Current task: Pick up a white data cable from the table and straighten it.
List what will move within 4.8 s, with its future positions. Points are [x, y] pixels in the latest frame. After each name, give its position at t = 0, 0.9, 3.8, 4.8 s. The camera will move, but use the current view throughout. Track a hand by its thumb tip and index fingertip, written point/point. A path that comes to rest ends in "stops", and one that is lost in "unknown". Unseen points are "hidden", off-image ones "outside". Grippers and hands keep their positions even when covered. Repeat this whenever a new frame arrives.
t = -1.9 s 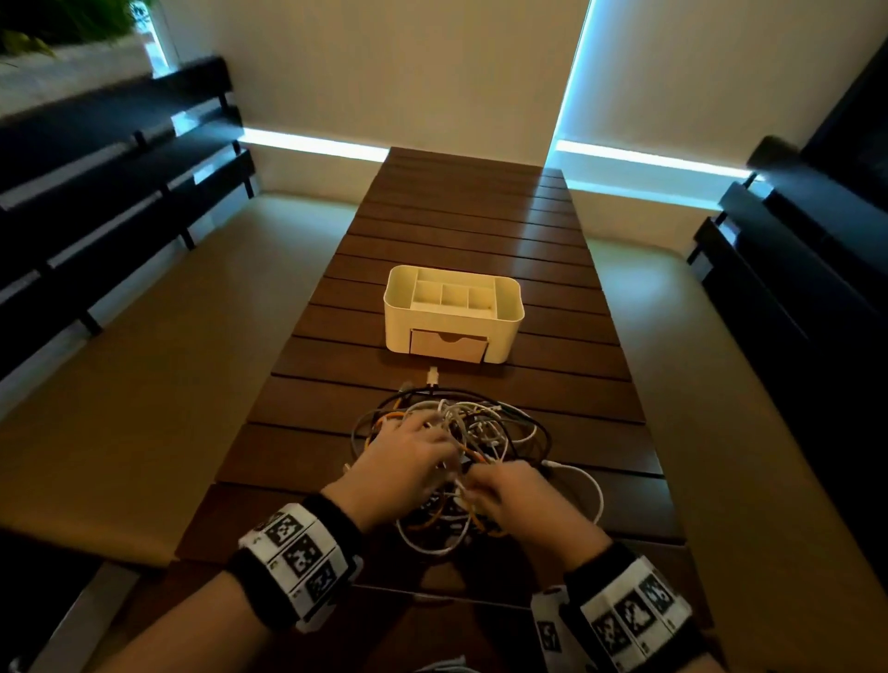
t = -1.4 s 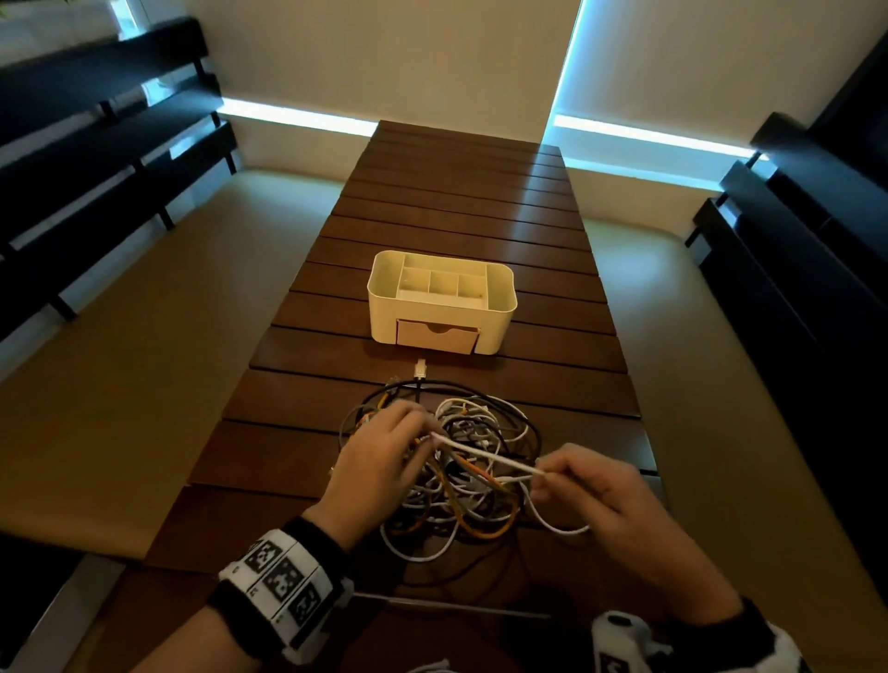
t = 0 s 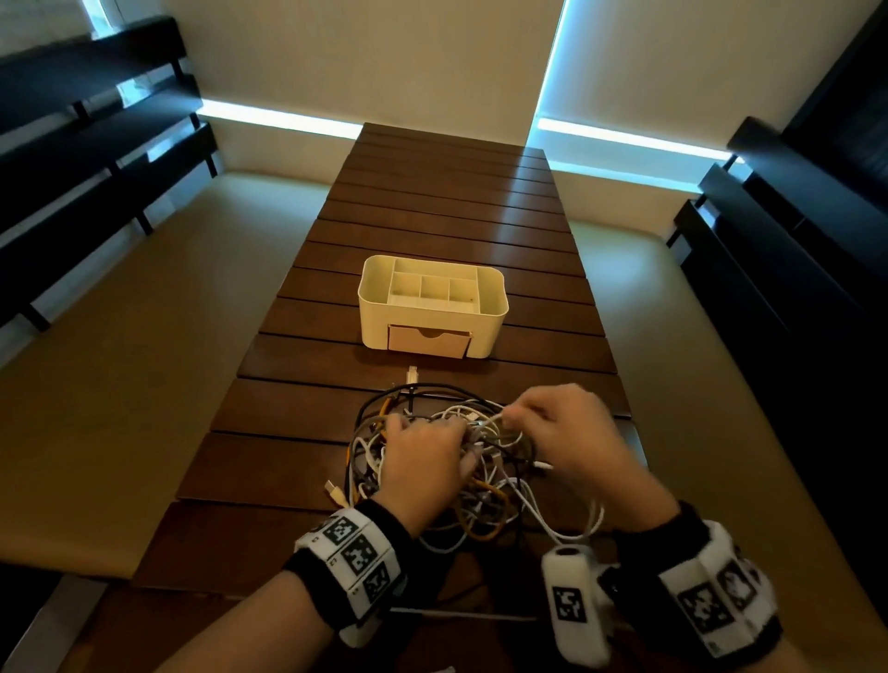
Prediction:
white USB data cable: [544, 520] [538, 477] hidden [382, 437]
left hand: [482, 436]/[466, 430] [432, 425]/[429, 423] unknown
right hand: [500, 406]/[498, 422] [595, 449]/[590, 446] unknown

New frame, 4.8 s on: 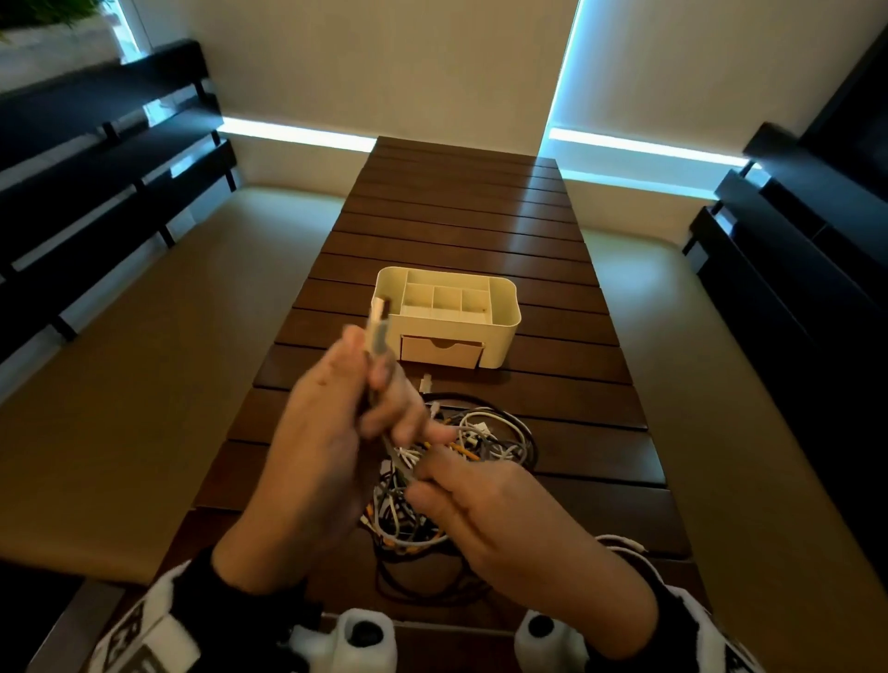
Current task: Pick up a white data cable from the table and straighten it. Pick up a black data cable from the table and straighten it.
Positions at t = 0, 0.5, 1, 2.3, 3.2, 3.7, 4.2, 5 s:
white USB data cable: [395, 451] [420, 474] [439, 491] [485, 533] [490, 534] [505, 538] [485, 525] [489, 545]
black data cable: hidden [461, 466] [461, 466] [580, 238] [471, 423] [505, 383] [652, 334] [525, 467]

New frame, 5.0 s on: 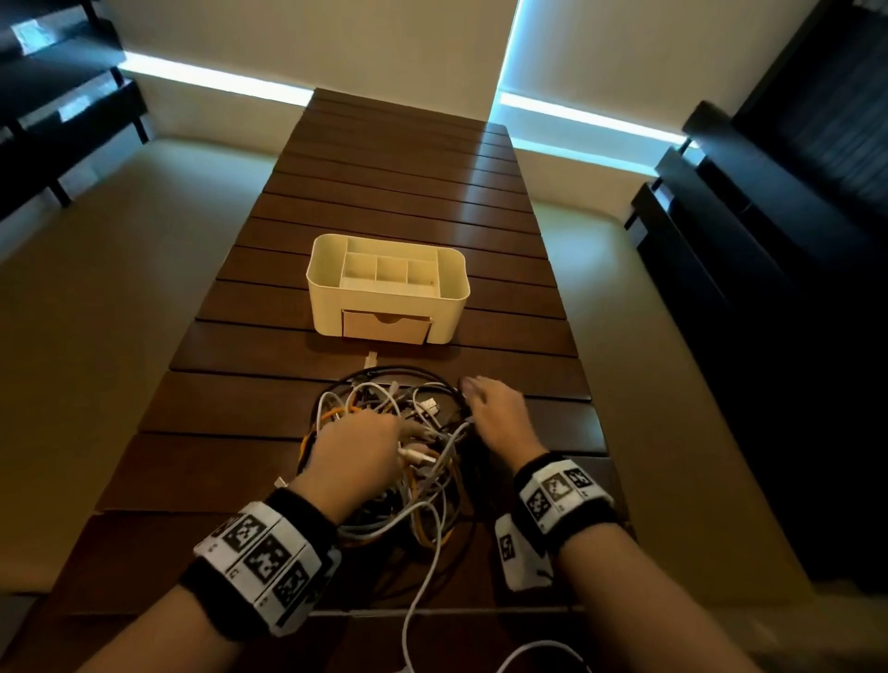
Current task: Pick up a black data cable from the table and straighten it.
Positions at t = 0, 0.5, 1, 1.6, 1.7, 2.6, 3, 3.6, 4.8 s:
white USB data cable: [437, 527] [432, 531] [431, 532] [489, 533] [478, 534] [448, 554] [372, 553] [328, 537] hidden
black data cable: [475, 444] [499, 434] [462, 419] [561, 271] [602, 259] [465, 346] [552, 314] [478, 329] hidden
left hand: [416, 434]/[434, 417] [404, 438]/[408, 414] [338, 359]/[369, 393] [479, 397]/[479, 402] [460, 413]/[458, 420] [422, 366]/[427, 389] [370, 293]/[389, 318] [389, 292]/[378, 342] unknown
right hand: [464, 385]/[461, 380] [477, 371]/[471, 369] [468, 416]/[451, 410] [553, 207]/[556, 226] [695, 131]/[693, 165] [444, 343]/[458, 362] [566, 327]/[553, 364] [488, 353]/[465, 370] unknown

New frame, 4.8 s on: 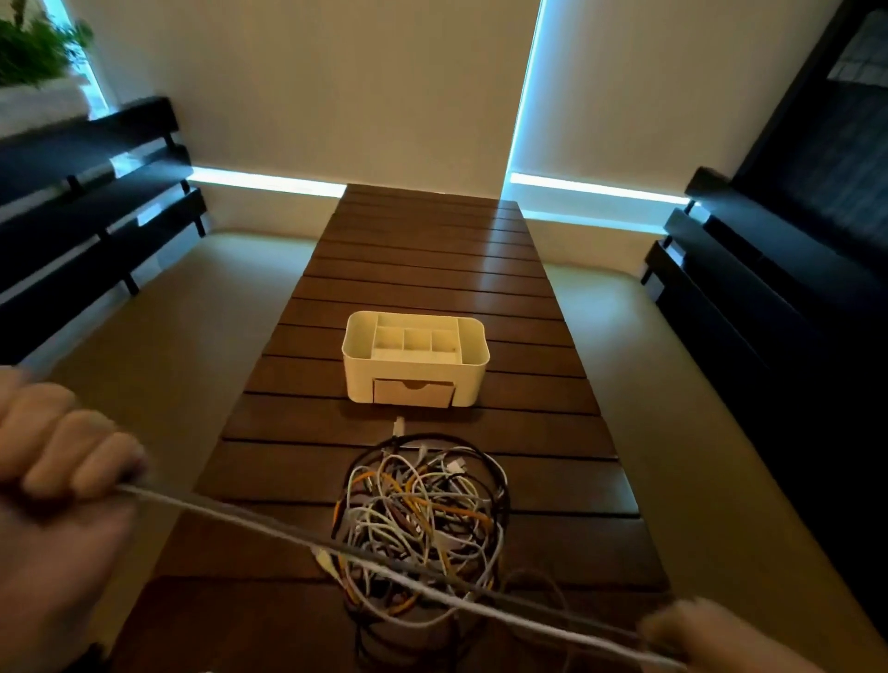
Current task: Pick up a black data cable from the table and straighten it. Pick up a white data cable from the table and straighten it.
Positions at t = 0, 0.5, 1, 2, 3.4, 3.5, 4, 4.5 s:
white USB data cable: hidden [323, 667] [447, 626] outside [465, 590] [468, 595] [466, 613] [459, 615]
black data cable: hidden [351, 664] [318, 534] [374, 464] [524, 619] [524, 615] [401, 487] [526, 619]
off-white USB data cable: hidden [435, 476] [435, 476] [426, 402] [557, 445] [533, 468] [558, 472] [651, 377]

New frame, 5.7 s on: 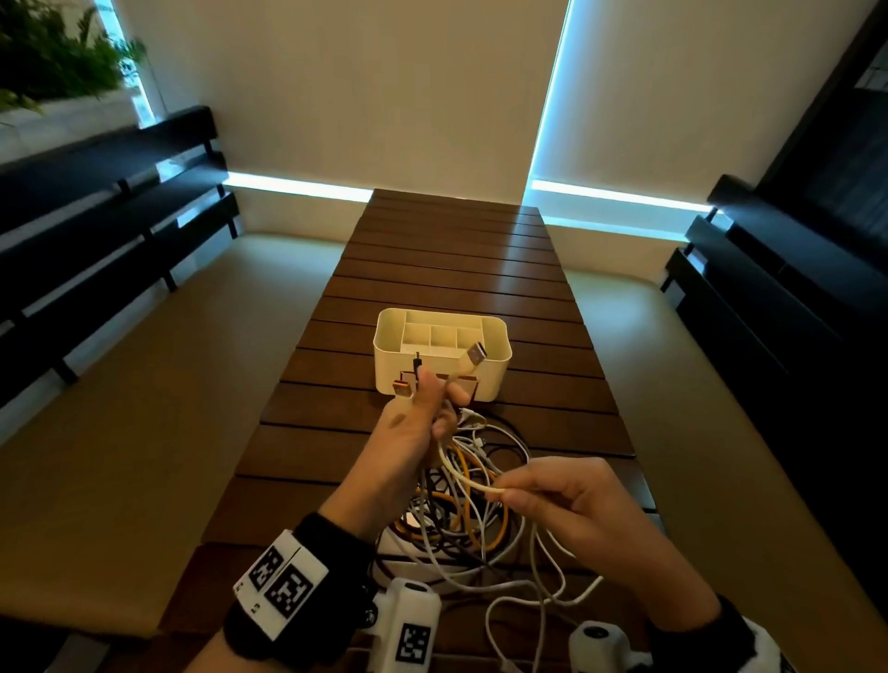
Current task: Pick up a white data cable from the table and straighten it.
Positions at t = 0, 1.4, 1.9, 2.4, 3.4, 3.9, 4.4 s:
white USB data cable: [451, 583] [476, 503] [558, 532] hidden hidden hidden hidden
black data cable: [419, 369] [456, 486] [441, 496] hidden hidden hidden hidden
off-white USB data cable: [488, 488] [504, 532] [558, 527] hidden hidden hidden hidden
left hand: [430, 360]/[475, 403] [238, 303]/[292, 379] [262, 365]/[313, 435] unknown
right hand: [499, 496]/[476, 481] [554, 572]/[574, 594] unknown

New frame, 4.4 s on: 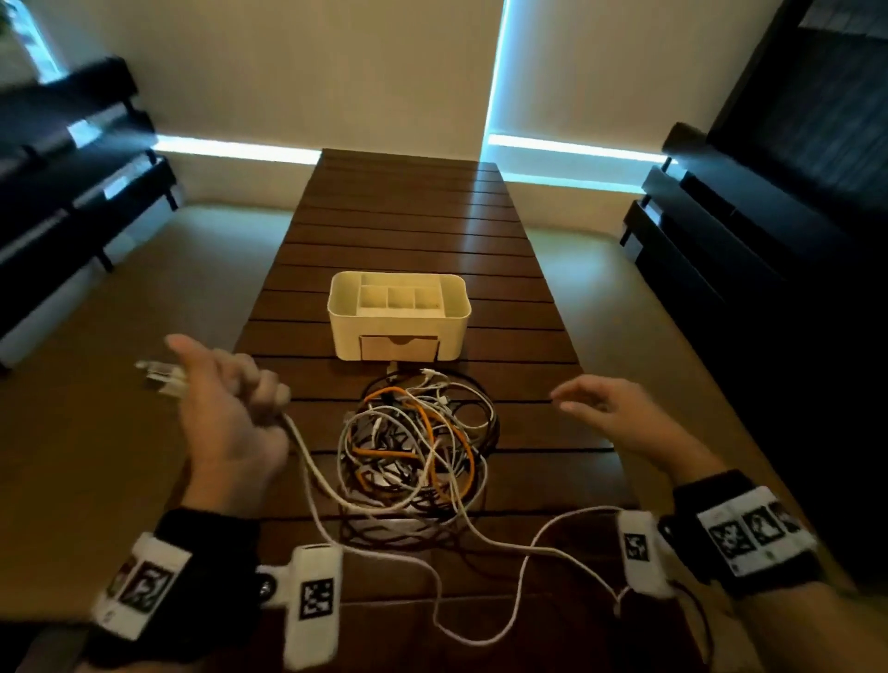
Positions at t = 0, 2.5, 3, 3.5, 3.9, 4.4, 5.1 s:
white USB data cable: hidden [387, 508] [382, 503] [488, 633] [507, 581] [415, 562] [379, 453]
black data cable: hidden [288, 378] [254, 364] [321, 190] [422, 243] [354, 340] [337, 240]
off-white USB data cable: hidden [342, 445] [333, 430] [433, 600] [440, 603] [447, 532] [449, 558]
long white data cable: [437, 423] [480, 327] [575, 281] [784, 262] [596, 391] [412, 181] [494, 330]

